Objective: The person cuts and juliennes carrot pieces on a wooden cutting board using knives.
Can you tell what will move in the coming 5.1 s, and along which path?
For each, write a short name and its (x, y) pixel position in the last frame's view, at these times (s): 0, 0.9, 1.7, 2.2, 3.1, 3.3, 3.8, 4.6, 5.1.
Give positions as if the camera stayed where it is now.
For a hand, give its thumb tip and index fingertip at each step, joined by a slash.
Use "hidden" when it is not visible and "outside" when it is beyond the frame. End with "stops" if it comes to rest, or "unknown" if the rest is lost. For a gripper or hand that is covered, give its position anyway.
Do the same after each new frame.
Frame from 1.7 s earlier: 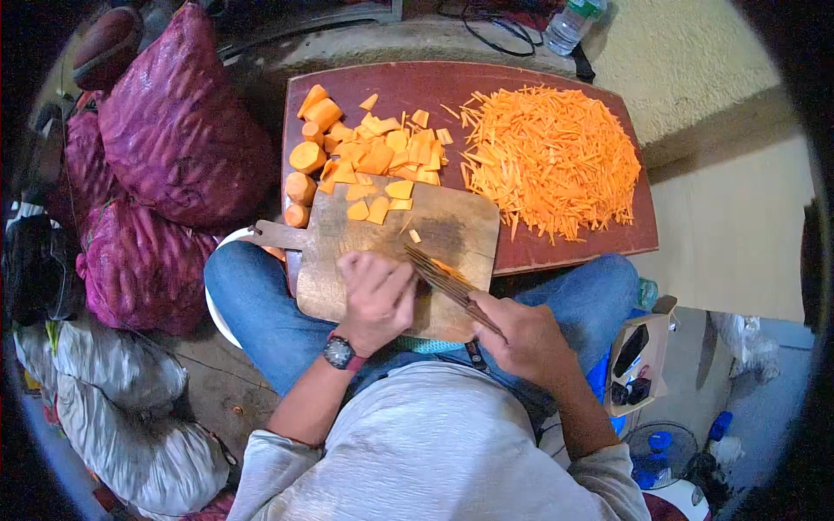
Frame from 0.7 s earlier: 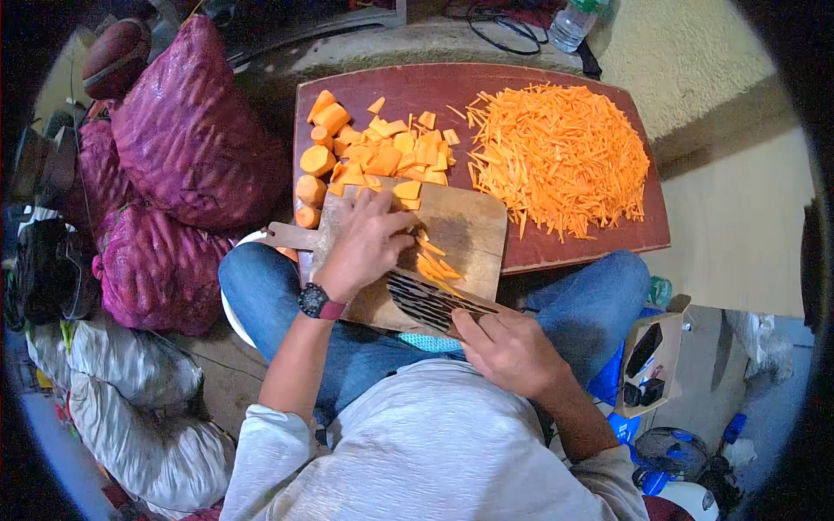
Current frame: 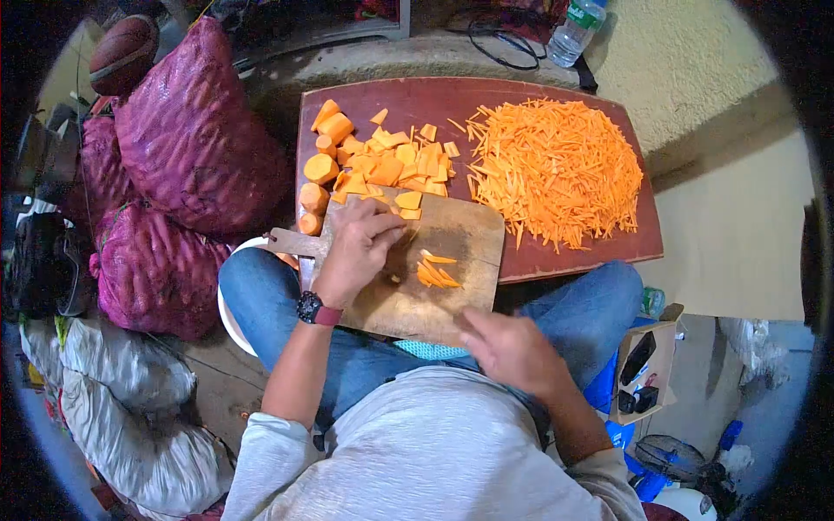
dark patterned cleaver knife: (440, 319) (537, 237) (553, 215) (562, 212) (465, 275) (466, 271) (456, 281) stops
small bunch of carrot strips: (437, 272) (559, 209) hidden hidden hidden hidden hidden hidden hidden
left hand: (397, 236)/(398, 224) (536, 209)/(537, 160) (476, 164)/(476, 155) (493, 162)/(491, 159) (422, 289)/(433, 271) (426, 285)/(433, 271) (421, 288)/(432, 260) (422, 296)/(430, 268) (422, 292)/(429, 268)
right hand: (464, 341)/(466, 317) (547, 277)/(545, 246) (568, 249)/(566, 236) (577, 238)/(566, 238) (486, 306)/(481, 287) (486, 304)/(482, 287) (481, 319)/(480, 290) (481, 319)/(479, 297) (475, 312)/(473, 283)

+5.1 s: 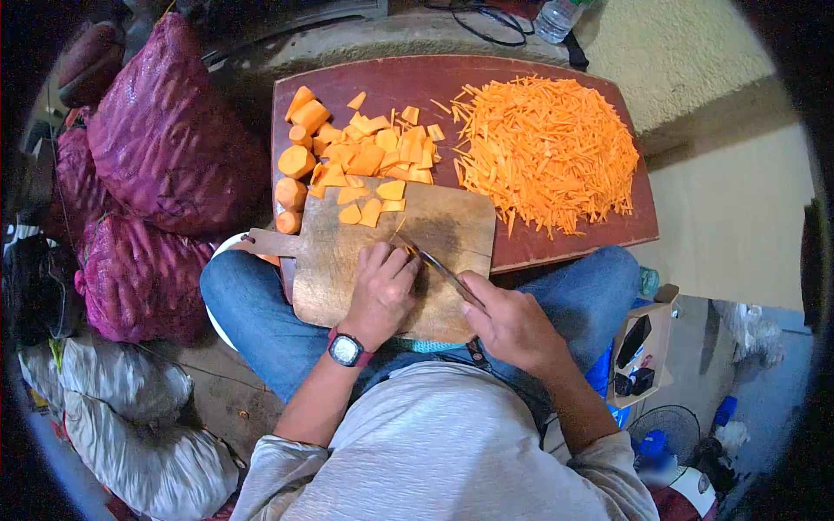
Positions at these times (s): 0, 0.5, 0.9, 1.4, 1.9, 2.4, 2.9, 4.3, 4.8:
dark patterned cleaver knife: (443, 271) (449, 280) (511, 228) (460, 263) (535, 210) (498, 234) (495, 234) (447, 282) (434, 269)
small carrot slice: (414, 254) (432, 253) hidden hidden hidden hidden hidden hidden hidden
rounded carrot slice: (391, 190) (391, 190) (391, 190) (391, 190) (391, 190) (391, 190) hidden hidden (426, 257)
left hand: (410, 287)/(416, 263) (404, 271)/(407, 259) (411, 266)/(410, 261) (398, 262)/(394, 257) (396, 266)/(392, 264) (390, 243)/(387, 231) (395, 196)/(397, 185) (415, 288)/(421, 267) (415, 289)/(421, 267)
right hand: (467, 310)/(465, 279) (482, 316)/(477, 288) (530, 269)/(532, 240) (487, 301)/(479, 274) (549, 244)/(551, 225) (515, 269)/(521, 253) (509, 272)/(518, 256) (475, 332)/(474, 302) (462, 318)/(460, 287)

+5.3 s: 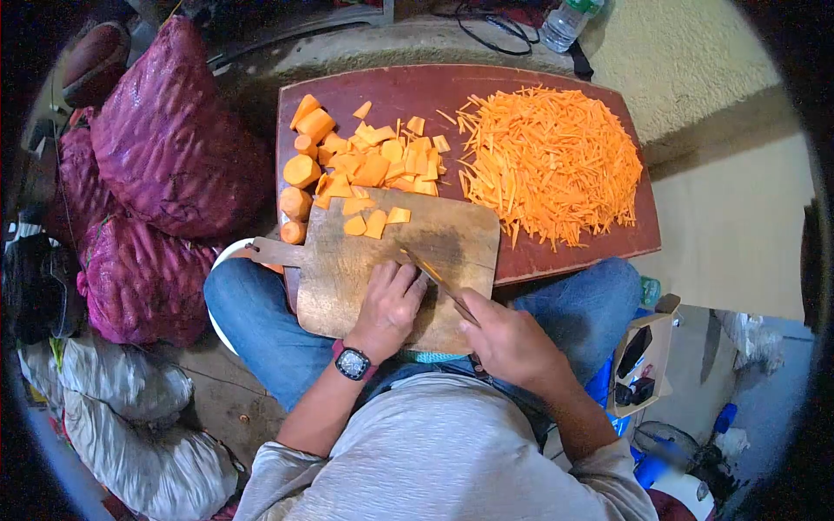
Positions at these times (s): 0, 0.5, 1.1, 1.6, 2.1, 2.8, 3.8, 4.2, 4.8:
dark patterned cleaver knife: (440, 283) (448, 290) (441, 284) (442, 287) (436, 287) (439, 291) (453, 273) (510, 232) (522, 236)
left hand: (416, 298)/(423, 274) (415, 300)/(423, 275) (414, 299)/(420, 274) (415, 300)/(419, 273) (412, 298)/(420, 272) (415, 310)/(414, 277) (410, 294)/(409, 285) (392, 277)/(390, 277) (416, 271)/(413, 267)
right hand: (464, 324)/(462, 294) (465, 335)/(464, 309) (463, 327)/(458, 301) (462, 328)/(459, 303) (456, 319)/(453, 294) (460, 330)/(457, 305) (476, 318)/(475, 298) (525, 265)/(524, 241) (536, 275)/(543, 250)

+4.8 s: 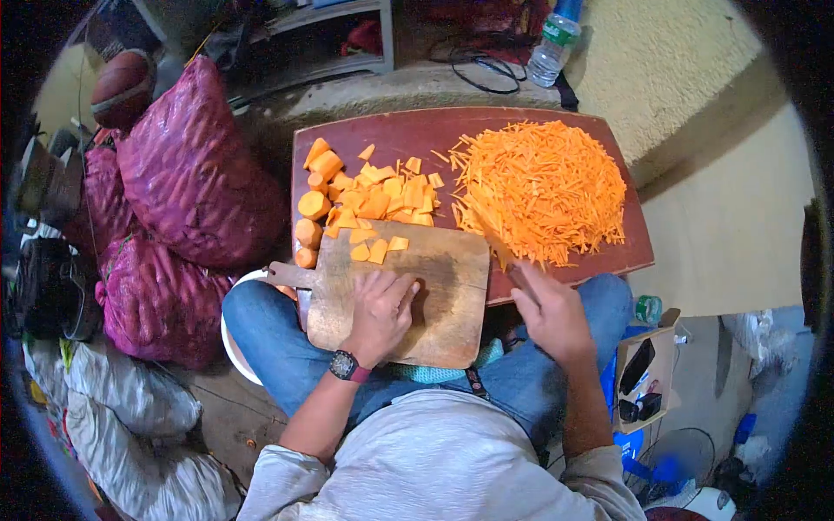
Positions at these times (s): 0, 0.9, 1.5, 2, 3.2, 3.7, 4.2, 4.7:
dark patterned cleaver knife: (504, 254) (484, 283) (479, 282) (479, 282) (446, 305) (435, 298) (436, 300) (427, 290)
thin carrot slice: hidden hidden hidden (382, 196) (421, 283) (427, 294) stops
left hand: (413, 291)/(411, 287) (417, 204)/(427, 177) (402, 191)/(402, 182) (386, 198)/(379, 191) (414, 311)/(421, 289) stops
right hand: (519, 288)/(525, 265) (491, 323)/(489, 294) (487, 327)/(484, 296) (487, 324)/(487, 295) (465, 338)/(462, 312) (452, 328)/(449, 306) (451, 332)/(448, 312) (449, 323)/(448, 309)

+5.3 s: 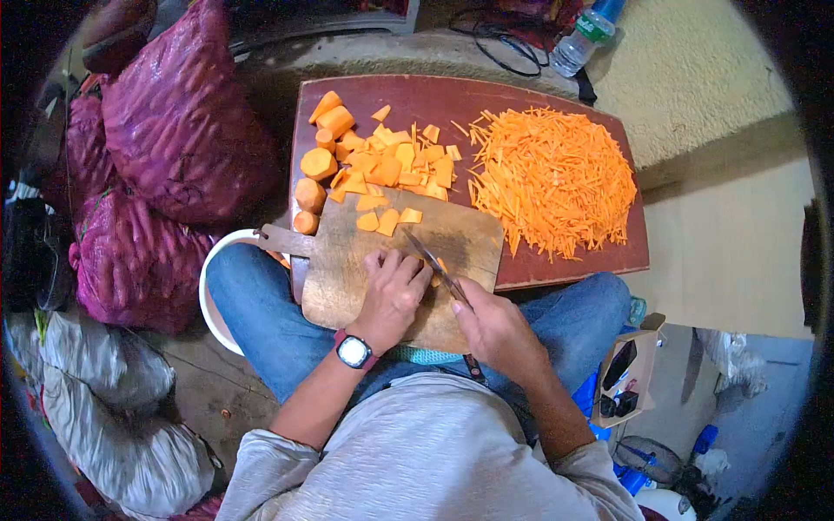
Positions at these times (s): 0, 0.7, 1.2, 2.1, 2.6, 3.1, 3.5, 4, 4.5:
dark patterned cleaver knife: (440, 271) (442, 280) (451, 286) (528, 219) (540, 227) (557, 225) (557, 224) (549, 225) (510, 243)
left hand: (419, 288)/(428, 268) (418, 299)/(423, 270) (411, 288)/(417, 265) (405, 271)/(410, 262) (444, 269)/(456, 255) (499, 222)/(514, 202) (497, 228)/(501, 213) (482, 205)/(503, 182) (382, 222)/(381, 209)
right hand: (461, 308)/(459, 290) (460, 320)/(460, 302) (474, 325)/(471, 306) (539, 251)/(540, 235) (548, 244)/(539, 246) (566, 242)/(554, 229) (565, 240)/(553, 227) (557, 241)/(547, 238) (523, 275)/(514, 255)

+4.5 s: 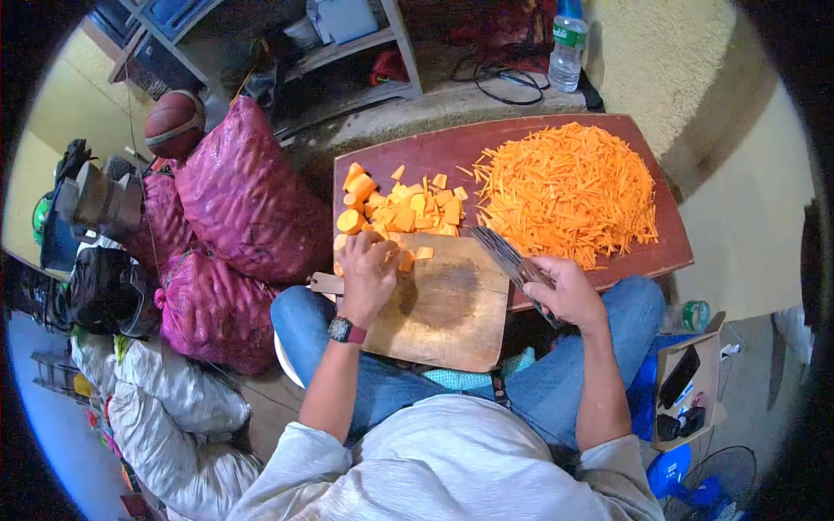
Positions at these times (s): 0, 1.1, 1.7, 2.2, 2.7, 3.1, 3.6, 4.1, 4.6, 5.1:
dark patterned cleaver knife: (508, 260) (510, 258) (509, 261) (481, 296) (454, 297) (461, 314) (450, 301) (455, 308) (451, 306) (445, 300)
large carrot slice: (403, 219) hidden (448, 280) (443, 291) (442, 295) (446, 293) stops
left hand: (397, 260)/(393, 249) (415, 206)/(413, 196) (434, 279)/(440, 260) (444, 310)/(446, 283) (430, 310)/(433, 302) (436, 317)/(439, 302) (435, 321)/(440, 301) (432, 317)/(438, 297) stops
right hand: (525, 289)/(517, 272) (528, 279)/(521, 270) (529, 280)/(522, 275) (501, 322)/(499, 303) (470, 326)/(467, 304) (482, 354)/(484, 328) (470, 340)/(469, 318) (469, 344)/(470, 322) (458, 336)/(460, 315) (461, 334)/(464, 315)

